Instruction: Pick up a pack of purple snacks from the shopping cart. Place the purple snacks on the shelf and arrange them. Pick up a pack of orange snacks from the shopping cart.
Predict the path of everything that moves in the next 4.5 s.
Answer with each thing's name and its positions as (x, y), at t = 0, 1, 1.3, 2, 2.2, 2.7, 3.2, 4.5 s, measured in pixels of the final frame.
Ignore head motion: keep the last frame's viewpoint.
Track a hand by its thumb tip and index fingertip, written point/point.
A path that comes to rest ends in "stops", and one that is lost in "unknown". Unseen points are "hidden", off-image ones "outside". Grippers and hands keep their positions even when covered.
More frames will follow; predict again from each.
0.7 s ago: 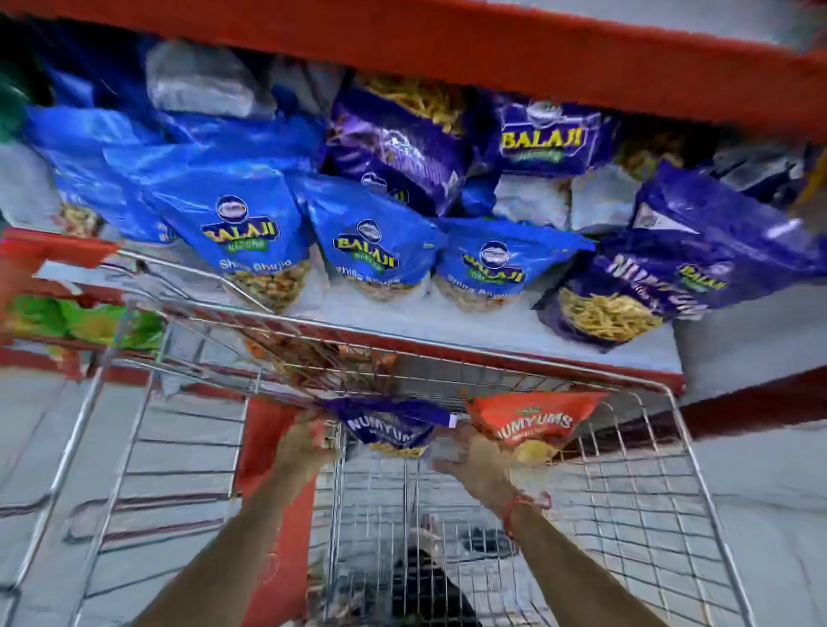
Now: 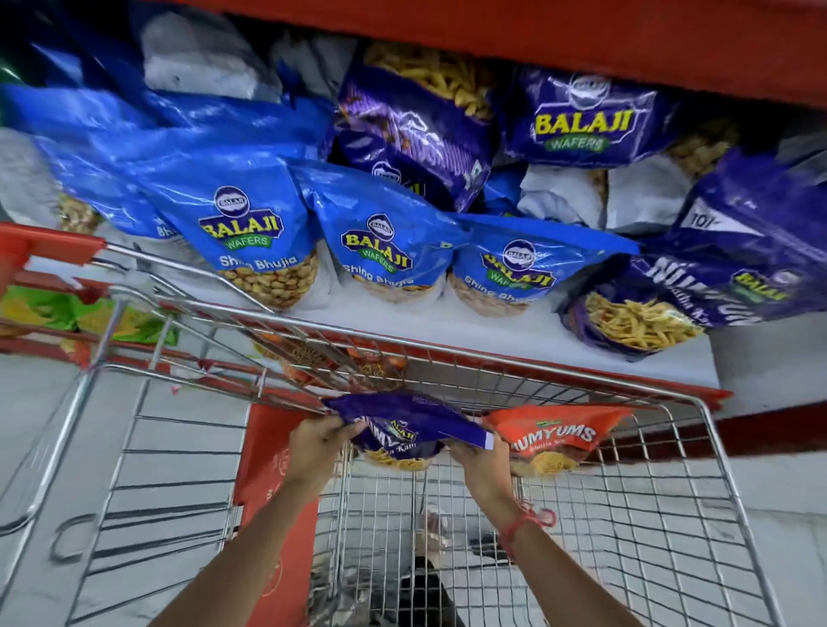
purple Numyums snack pack: (403, 432) hidden hidden outside outside hidden hidden hidden

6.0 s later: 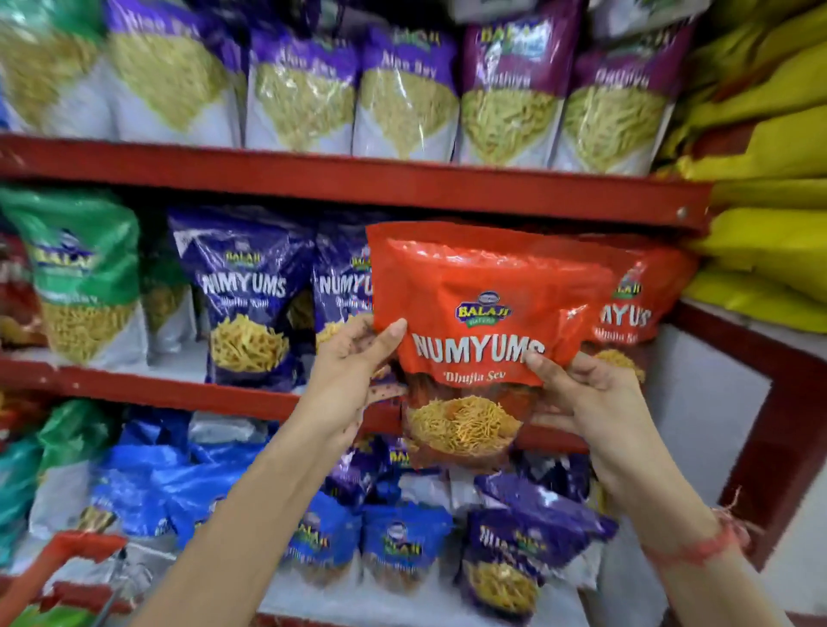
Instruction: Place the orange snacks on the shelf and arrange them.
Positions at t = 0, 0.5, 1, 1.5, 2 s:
orange Numyums snack pack: (476, 346) (480, 313) (479, 314) (479, 312) (478, 321)
left hand: (403, 327)/(406, 320) (447, 286)/(450, 291) (440, 306)/(433, 319) (424, 317)/(434, 331) (416, 329)/(430, 339)
right hand: (529, 358)/(521, 354) (502, 301)/(511, 327) (502, 298)/(505, 309) (527, 316)/(502, 337) (526, 333)/(514, 357)

